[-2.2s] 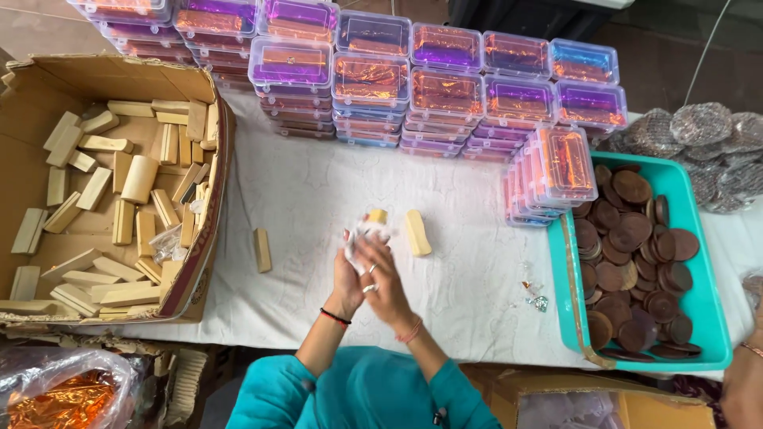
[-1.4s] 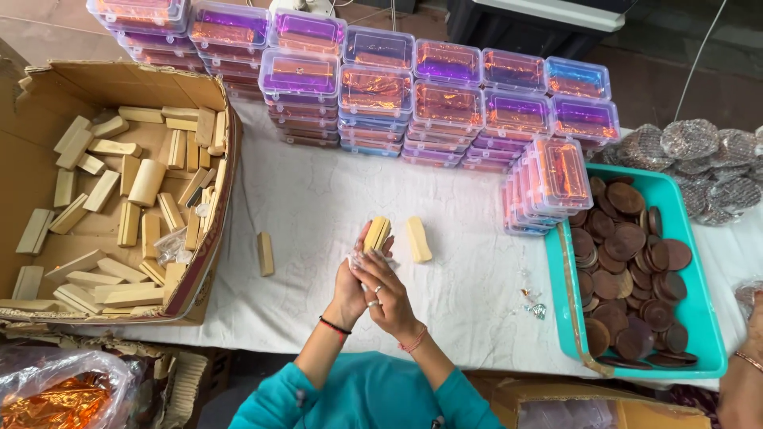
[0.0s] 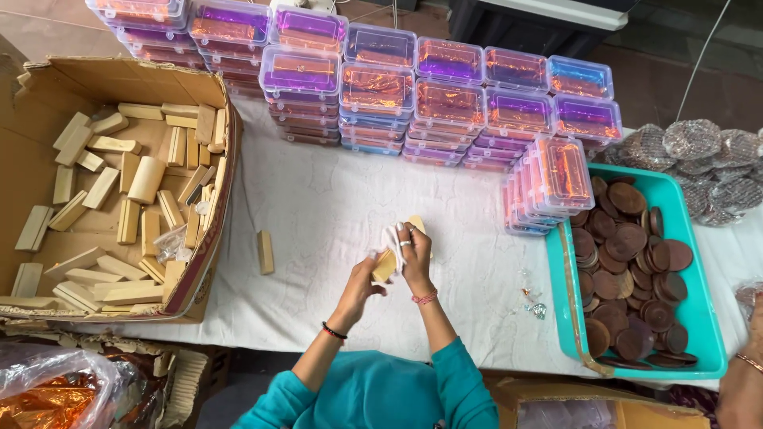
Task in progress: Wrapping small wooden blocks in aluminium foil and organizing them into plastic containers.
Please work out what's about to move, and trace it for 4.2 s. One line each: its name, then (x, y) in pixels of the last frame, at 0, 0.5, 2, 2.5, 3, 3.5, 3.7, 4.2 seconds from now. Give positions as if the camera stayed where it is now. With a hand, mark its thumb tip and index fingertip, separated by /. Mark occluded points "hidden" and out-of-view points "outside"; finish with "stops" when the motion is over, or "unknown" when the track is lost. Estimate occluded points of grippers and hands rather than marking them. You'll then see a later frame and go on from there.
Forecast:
grooved yellow wooden block: (384, 265) hidden (361, 232) (384, 247) (371, 237) (391, 260) (376, 245) (375, 233)
white wiping cloth: (395, 242) (379, 240) (353, 252) (394, 249) (398, 243) (402, 237) (384, 247) (360, 258)
left hand: (367, 255)/(387, 258) (379, 264)/(382, 250) (356, 254)/(362, 239) (373, 259)/(372, 236) (361, 247)/(359, 230) (395, 273)/(383, 259) (377, 257)/(366, 235) (354, 250)/(372, 250)
right hand: (399, 229)/(396, 240) (395, 242)/(388, 231) (370, 271)/(364, 251) (392, 247)/(396, 224) (381, 262)/(382, 235) (405, 231)/(397, 219) (393, 258)/(394, 238) (374, 270)/(363, 252)

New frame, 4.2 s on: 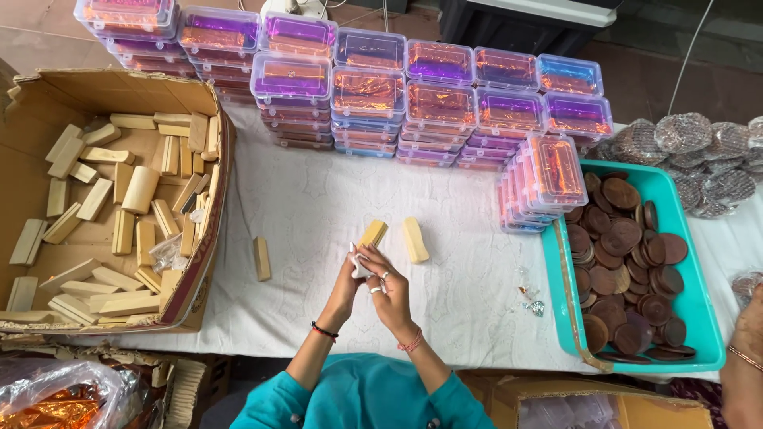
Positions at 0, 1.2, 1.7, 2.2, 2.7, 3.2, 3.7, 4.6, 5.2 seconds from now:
grooved yellow wooden block: (372, 236) (337, 251) (332, 241) (336, 247) (353, 243) (358, 277) (460, 250) (452, 251) (452, 251)
pale wooden block: (261, 259) (261, 259) (261, 259) (261, 259) (261, 259) (261, 259) (298, 264) (372, 276) (358, 245)
white wiping cloth: (356, 261) (362, 253) (350, 269) (332, 273) (347, 273) (361, 262) (462, 270) (377, 238) (343, 269)
left hand: (351, 253)/(370, 252) (323, 247)/(337, 236) (320, 234)/(340, 225) (326, 244)/(347, 231) (339, 250)/(364, 241) (352, 263)/(362, 254) (292, 255)/(272, 235) (361, 252)/(381, 242) (342, 248)/(364, 232)
right hand: (372, 273)/(359, 255) (367, 269)/(360, 251) (365, 286)/(351, 271) (348, 285)/(339, 267) (357, 278)/(351, 254) (368, 269)/(364, 256) (457, 270)/(463, 262) (367, 268)/(374, 230) (363, 292)/(349, 262)

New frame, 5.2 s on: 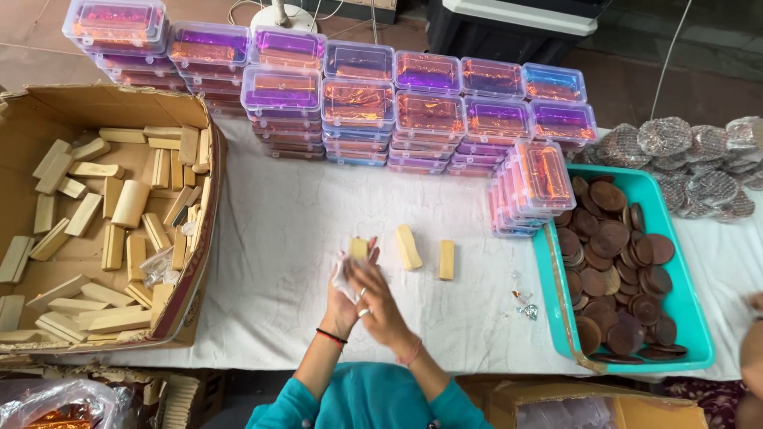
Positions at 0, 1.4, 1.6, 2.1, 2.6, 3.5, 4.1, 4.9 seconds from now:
pale wooden block: (358, 251) (359, 247) (355, 254) (363, 271) (367, 267) (366, 277) (373, 289) (359, 271)
white wiping cloth: (343, 276) (355, 288) (361, 281) (356, 267) (372, 254) (367, 253) (367, 260) (394, 302)
left hand: (342, 256)/(364, 240) (351, 251)/(368, 236) (350, 250)/(368, 236) (359, 259)/(361, 236) (357, 258)/(357, 234) (358, 256)/(361, 237) (369, 269)/(381, 257) (348, 259)/(362, 247)
right hand: (363, 299)/(350, 270) (374, 286)/(356, 263) (379, 281)/(360, 254) (378, 277)/(366, 249) (381, 268)/(372, 249) (380, 275)/(373, 244) (377, 259)/(374, 235) (396, 295)/(389, 291)

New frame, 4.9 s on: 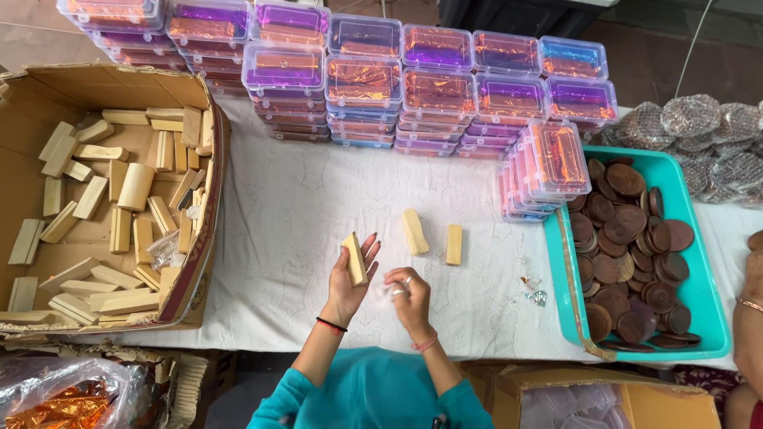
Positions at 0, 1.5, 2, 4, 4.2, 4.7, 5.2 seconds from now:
grooved yellow wooden block: (453, 243) (434, 272) (381, 294) (341, 217) (347, 219) (331, 230) (331, 230)
pale wooden block: (355, 259) hidden (399, 250) stops
white wiping cloth: (391, 291) (426, 311) (459, 360) hidden (501, 382) (462, 266) (360, 236)
clear hinged plastic container: hidden hidden hidden hidden (483, 318) (357, 273) (348, 274)
left hand: (344, 248)/(358, 235) (392, 301)/(389, 280) (381, 293)/(387, 292) (350, 229)/(334, 222) (357, 226)/(342, 214) (322, 264)/(360, 260) (320, 261)/(350, 257)
right hand: (393, 284)/(386, 280) (435, 287)/(437, 286) (476, 344)/(476, 338) unknown

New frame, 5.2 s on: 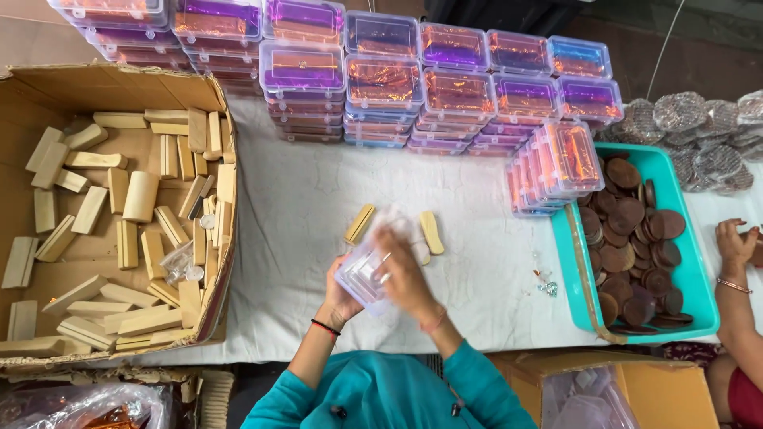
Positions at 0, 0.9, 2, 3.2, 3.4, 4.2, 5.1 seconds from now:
white wiping cloth: (391, 226) (363, 237) (382, 236) (432, 238) (435, 229) (382, 251) (409, 197)
clear hinged plastic container: (374, 265) (371, 247) (370, 237) (395, 287) (399, 284) (388, 246) (375, 214)
left hand: (347, 253)/(376, 248) (337, 245)/(365, 235) (335, 234)/(362, 216) (378, 255)/(387, 234) (377, 248)/(388, 248) (346, 218)/(367, 213) (339, 196)/(355, 189)
right hand: (387, 270)/(376, 236) (368, 270)/(357, 239) (364, 287)/(375, 244) (417, 232)/(422, 229) (431, 221)/(433, 219) (385, 261)/(383, 251) (418, 209)/(419, 199)

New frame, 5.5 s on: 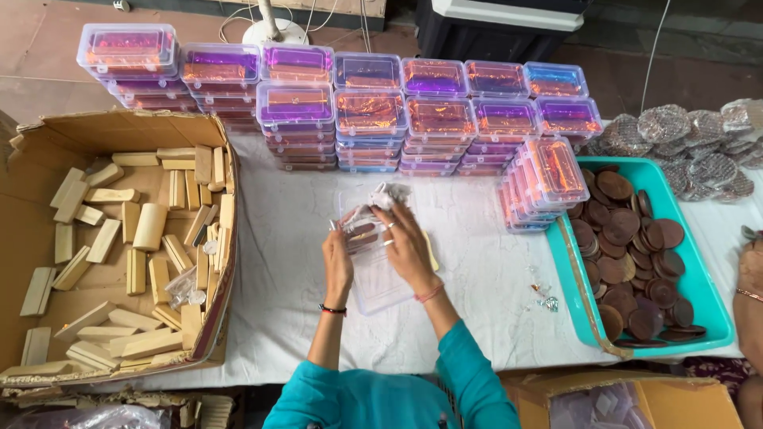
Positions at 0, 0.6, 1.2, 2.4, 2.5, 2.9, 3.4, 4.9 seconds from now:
grooved yellow wooden block: (359, 249) (359, 249) (359, 249) (359, 249) (359, 249) (359, 249) (359, 249) (395, 243)
white wiping cloth: (385, 200) (356, 235) (416, 226) (380, 231) (394, 215) (425, 206) (358, 307) hidden
clear hinged plastic container: (376, 250) (371, 243) (378, 240) (373, 230) (365, 230) (383, 223) (299, 249) (312, 247)
left hand: (336, 227)/(355, 216) (332, 227)/(343, 215) (346, 229)/(329, 227) (320, 229)/(350, 215) (316, 232)/(344, 215) (335, 224)/(357, 208) (332, 234)/(324, 240) (348, 279)/(340, 258)
right hand: (383, 242)/(368, 217) (374, 249)/(367, 237) (403, 234)/(408, 224) (388, 251)/(373, 230) (396, 243)/(390, 215) (405, 229)/(418, 205) (367, 299)/(366, 297) (390, 272)/(388, 256)

